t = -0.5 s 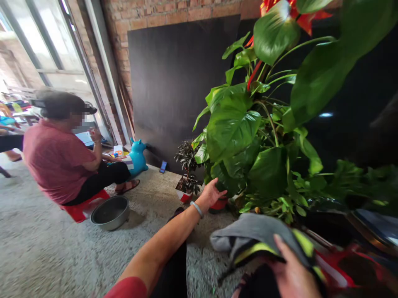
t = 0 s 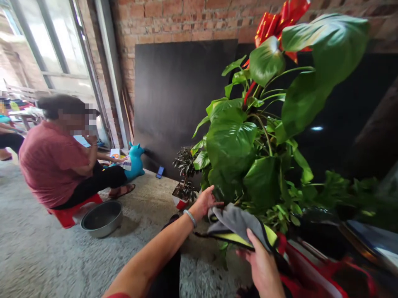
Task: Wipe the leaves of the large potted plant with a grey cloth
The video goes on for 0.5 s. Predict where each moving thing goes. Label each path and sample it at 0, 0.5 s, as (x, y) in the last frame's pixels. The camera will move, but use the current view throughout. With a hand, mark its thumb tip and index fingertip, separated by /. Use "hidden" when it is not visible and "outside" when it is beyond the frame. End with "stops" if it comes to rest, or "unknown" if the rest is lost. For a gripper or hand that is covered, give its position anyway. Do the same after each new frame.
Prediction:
grey and yellow cloth: (239, 227) (269, 233)
left hand: (214, 185)/(220, 186) (220, 194)/(225, 195)
right hand: (248, 225)/(251, 221) (266, 227)/(271, 229)

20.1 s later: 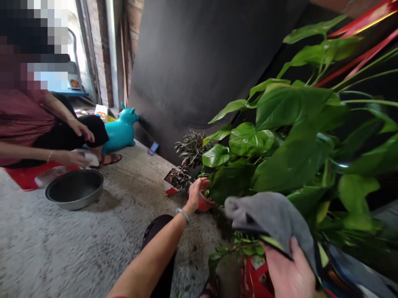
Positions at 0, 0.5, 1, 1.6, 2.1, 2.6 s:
grey and yellow cloth: (272, 222) (273, 219) (245, 227) (237, 238) (238, 194) (248, 203)
left hand: (200, 178)/(206, 180) (216, 191)/(213, 198) (215, 195)/(209, 197) (227, 203)/(221, 208) (226, 203)/(229, 208) (216, 181)/(214, 181)
right hand: (279, 230)/(272, 222) (280, 224)/(277, 217) (270, 223)/(266, 215) (245, 243)/(242, 240) (244, 201)/(246, 206) (249, 207)/(254, 213)

